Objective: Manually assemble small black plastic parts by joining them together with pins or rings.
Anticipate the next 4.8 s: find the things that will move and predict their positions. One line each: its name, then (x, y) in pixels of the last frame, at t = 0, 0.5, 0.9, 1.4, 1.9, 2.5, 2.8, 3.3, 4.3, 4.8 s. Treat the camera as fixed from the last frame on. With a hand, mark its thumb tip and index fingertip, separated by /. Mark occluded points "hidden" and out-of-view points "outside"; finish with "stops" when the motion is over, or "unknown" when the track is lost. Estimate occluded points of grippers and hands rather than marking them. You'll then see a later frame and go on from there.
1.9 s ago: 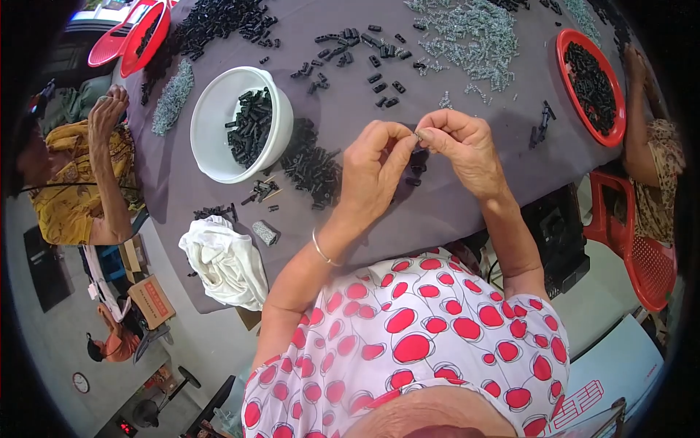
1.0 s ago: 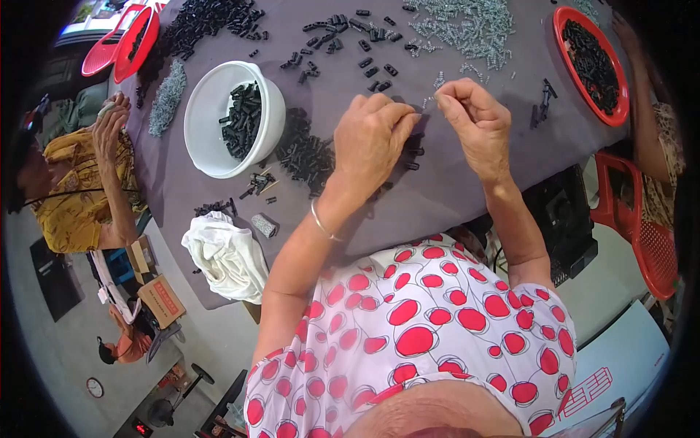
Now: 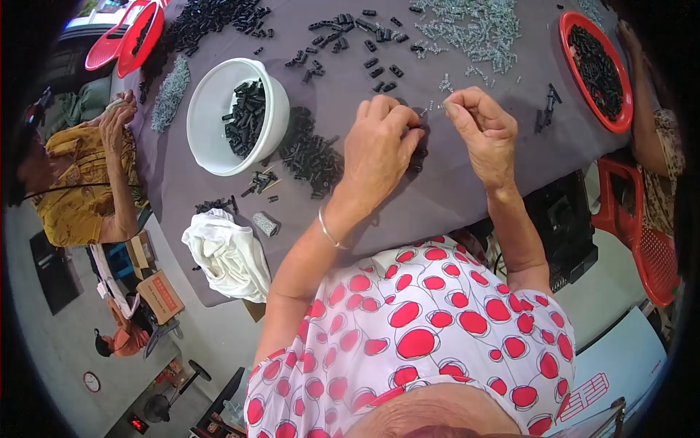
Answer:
black plastic cylinder: (395, 144) (363, 153) (374, 158) (381, 164) (392, 192) (392, 232) (380, 228) (371, 175) (381, 176) (380, 174)
small metal spring: (440, 106) (435, 116) (393, 154) (388, 161) hidden hidden hidden hidden hidden hidden
small black plastic pin: hidden hidden (353, 142) (353, 142) (353, 142) (353, 142) (362, 146) (380, 154) (386, 170) (383, 169)
left hand: (415, 135)/(411, 124) (354, 151)/(366, 137) (356, 164)/(365, 150) (365, 169)/(374, 157) (379, 194)/(389, 183) (380, 234)/(392, 228) (371, 227)/(381, 222) (359, 181)/(372, 170) (375, 183)/(383, 173) (376, 180)/(382, 170)
right hand: (448, 105)/(447, 104) (444, 114)/(442, 113) (405, 153)/(402, 149) (400, 158)/(397, 154) (405, 197)/(395, 182) (386, 150)/(375, 143) (371, 144)/(362, 139) (391, 151)/(384, 138) (397, 175)/(396, 166) (395, 173)/(395, 167)

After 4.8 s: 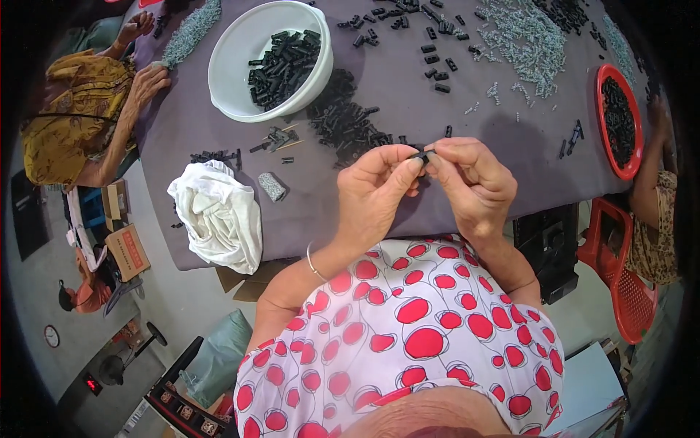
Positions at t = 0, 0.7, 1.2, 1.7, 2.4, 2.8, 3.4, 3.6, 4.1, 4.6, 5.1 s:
black plastic cylinder: (421, 158) (415, 155) (432, 157) (426, 150) (431, 165) (426, 183) (270, 68) hidden hidden hidden hidden
black plastic cylinder: hidden hidden hidden hidden hidden (457, 148) (457, 148) (454, 146) (439, 160) (412, 166) (413, 169)
small metal spring: hidden hidden hidden hidden (469, 110) (469, 110) (469, 110) (469, 110) (469, 110) (468, 112) (434, 160)
left hand: (414, 163)/(419, 154) (398, 154)/(413, 151) (417, 156)/(432, 156) (418, 152)/(425, 155) (400, 159)/(418, 165) (410, 175)/(423, 184) (273, 80)/(261, 70) (265, 63)/(254, 56) (426, 167)/(429, 154) (403, 169)/(411, 166) (406, 175)/(409, 164)
right hand: (433, 161)/(437, 154) (416, 168)/(426, 142) (429, 165)/(436, 142) (423, 163)/(433, 138) (430, 172)/(440, 154) (419, 189)/(432, 181) (480, 154)/(480, 142) (459, 153)/(460, 142) (442, 168)/(452, 157) (475, 117)/(476, 109) (447, 161)/(446, 154)

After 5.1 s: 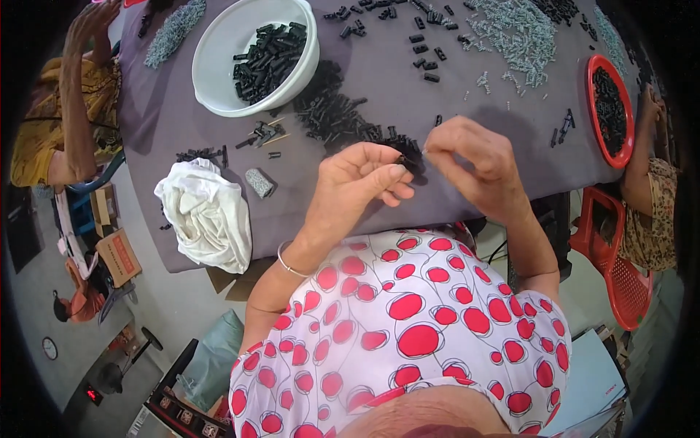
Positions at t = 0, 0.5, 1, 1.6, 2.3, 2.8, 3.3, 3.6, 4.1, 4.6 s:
black plastic cylinder: (402, 162) (407, 174) (411, 183) (407, 213) (399, 182) (399, 162) (409, 165) (407, 167) (401, 165) (401, 166)
small metal spring: (424, 152) (413, 175) hidden hidden hidden hidden hidden hidden hidden hidden
small black plastic pin: hidden hidden hidden hidden hidden (418, 147) (415, 159) (413, 162) (406, 159) hidden
left hand: (395, 168)/(399, 157) (400, 182)/(404, 166) (403, 192)/(408, 176) (400, 225)/(405, 213) (393, 193)/(399, 180) (392, 172)/(397, 155) (399, 178)/(400, 160) (399, 177)/(399, 161) (395, 175)/(397, 165) (396, 170)/(400, 163)
right hand: (438, 153)/(436, 146) (429, 175)/(422, 165) (446, 151)/(441, 132) (396, 129)/(400, 123) (406, 128)/(398, 121) (427, 151)/(423, 137) (425, 163)/(428, 155) (422, 165)/(425, 158) (413, 164)/(415, 156) (410, 177)/(410, 158)

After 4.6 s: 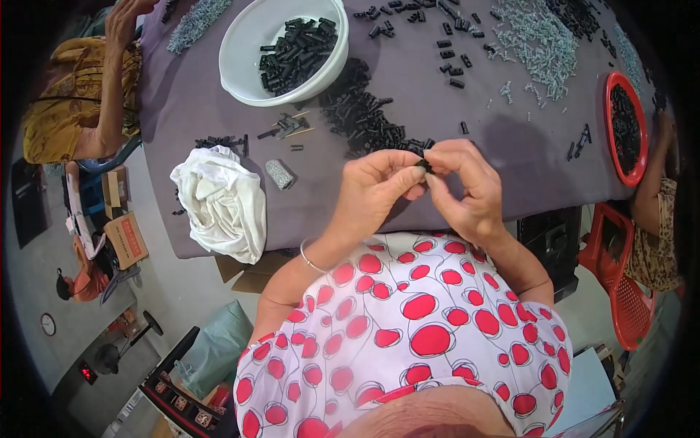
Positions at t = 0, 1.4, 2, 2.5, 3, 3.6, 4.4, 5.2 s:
black plastic cylinder: (423, 165) (431, 160) (435, 175) (431, 199) (435, 180) (440, 190) hidden (383, 149)
left hand: (417, 168)/(422, 162) (423, 159)/(426, 161) (409, 159)/(426, 171) (421, 190)/(428, 201) (427, 177)/(435, 186) (421, 178)/(432, 192) (426, 218)/(429, 226) (385, 163)/(379, 149)
right hand: (431, 177)/(432, 158) (425, 174)/(435, 149) (429, 175)/(450, 175) (414, 198)/(442, 200) (426, 186)/(449, 184) (432, 198)/(453, 191) (413, 219)/(439, 223) (466, 158)/(471, 148)

